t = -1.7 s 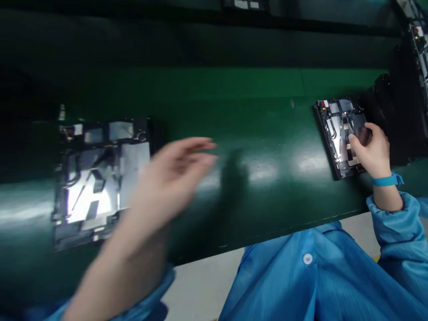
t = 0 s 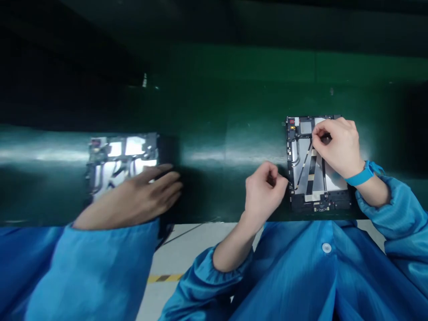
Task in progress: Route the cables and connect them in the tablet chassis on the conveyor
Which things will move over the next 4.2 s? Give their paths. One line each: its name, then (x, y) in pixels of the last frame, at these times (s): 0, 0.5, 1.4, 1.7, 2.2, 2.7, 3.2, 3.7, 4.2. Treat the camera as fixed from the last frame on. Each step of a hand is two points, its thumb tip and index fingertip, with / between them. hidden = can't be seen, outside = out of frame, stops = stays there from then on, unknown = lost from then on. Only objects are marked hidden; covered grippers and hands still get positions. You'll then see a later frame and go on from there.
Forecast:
left hand: (277, 178)/(273, 180) (286, 144)/(286, 140) (288, 140)/(289, 141) (290, 135)/(289, 140) (289, 133)/(289, 140) (304, 150)/(304, 145) (325, 137)/(325, 139) (329, 135)/(329, 137) (331, 133)/(334, 135)
right hand: (318, 136)/(313, 139) (316, 140)/(308, 142) (327, 142)/(321, 140) (327, 144)/(322, 143) (336, 132)/(331, 129) (339, 143)/(338, 140) (338, 139)/(346, 134) (341, 138)/(349, 134) (343, 134)/(355, 130)

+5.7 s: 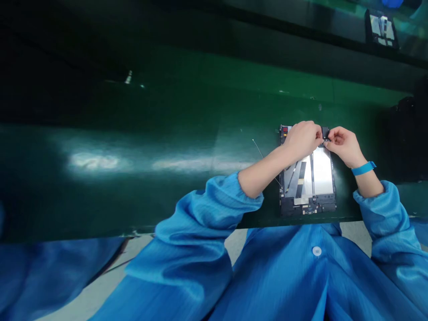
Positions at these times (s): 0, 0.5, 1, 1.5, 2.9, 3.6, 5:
left hand: (318, 139)/(318, 141) (262, 174)/(268, 171) (271, 170)/(275, 152) (283, 186)/(277, 164) (277, 171)/(272, 162) (278, 165)/(269, 157) (276, 152)/(267, 138)
right hand: (323, 145)/(329, 139) (310, 156)/(309, 151) (292, 178)/(291, 179) (291, 170)/(288, 175) (281, 159)/(275, 166) (282, 149)/(276, 156) (286, 141)/(278, 139)

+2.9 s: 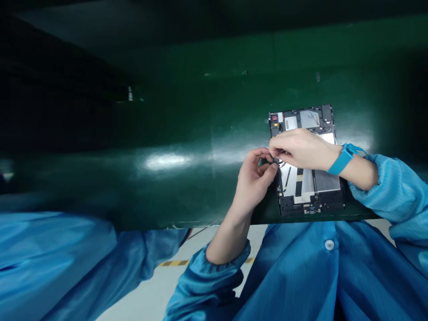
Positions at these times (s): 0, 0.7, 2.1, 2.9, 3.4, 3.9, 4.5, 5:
open black tablet chassis: (306, 161) (306, 161) (306, 161) (310, 163) (272, 158) (157, 133) stops
open black tablet chassis: hidden hidden hidden hidden hidden hidden outside (316, 170)
left hand: (278, 165)/(271, 155) (277, 158)/(266, 151) (273, 143)/(261, 129) (278, 132)/(272, 131) unknown
right hand: (279, 152)/(274, 161) (278, 139)/(274, 149) (283, 128)/(273, 127) (309, 115)/(304, 99) (300, 158)/(306, 125) unknown

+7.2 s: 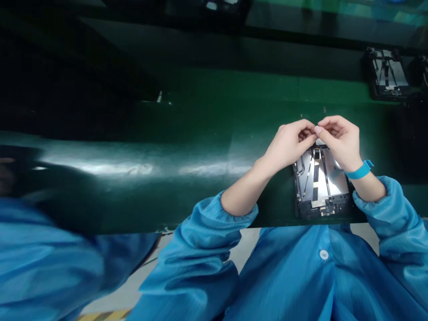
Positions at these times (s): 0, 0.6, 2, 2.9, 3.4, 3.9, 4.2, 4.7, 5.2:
left hand: (316, 136)/(318, 137) (304, 134)/(307, 133) (290, 147)/(293, 149) (309, 129)/(309, 132) (293, 140)/(293, 132) (295, 158)/(289, 150) stops
right hand: (315, 127)/(318, 123) (304, 132)/(310, 130) (306, 145)/(297, 144) (305, 142)/(304, 134) (310, 143)/(308, 142) (313, 150)/(312, 152) stops

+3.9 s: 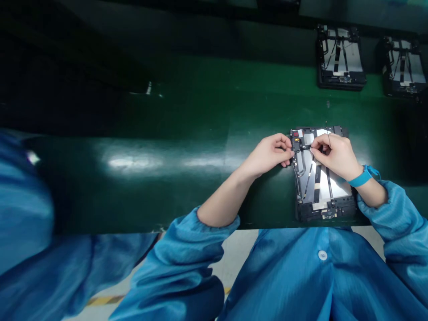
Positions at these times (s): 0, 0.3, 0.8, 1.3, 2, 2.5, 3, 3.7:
left hand: (296, 157)/(290, 148) (297, 157)/(290, 149) (297, 158)/(289, 149) (297, 158)/(289, 150) (292, 144)/(292, 152) (312, 157)/(308, 150) (326, 145)/(327, 149) (331, 142)/(333, 145)
right hand: (315, 149)/(313, 151) (314, 150)/(312, 151) (314, 149)/(312, 151) (314, 149)/(313, 152) (331, 144)/(331, 144) (342, 145)/(340, 140) (342, 147)/(342, 142) (338, 142)/(344, 138)

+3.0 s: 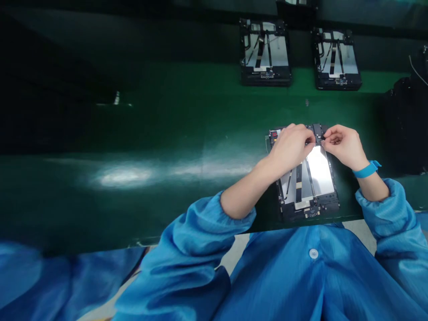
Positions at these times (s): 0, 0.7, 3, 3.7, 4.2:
open black tablet chassis: (265, 54) (265, 54) (190, 9) (266, 24) outside
open black tablet chassis: (336, 59) (336, 59) (283, 52) hidden hidden
left hand: (309, 143)/(311, 148) (314, 141)/(316, 143) (198, 56)/(186, 66) (259, 69)/(254, 73) (275, 58)/(271, 53)
right hand: (325, 144)/(324, 139) (320, 140)/(326, 135) (300, 84)/(310, 83) unknown

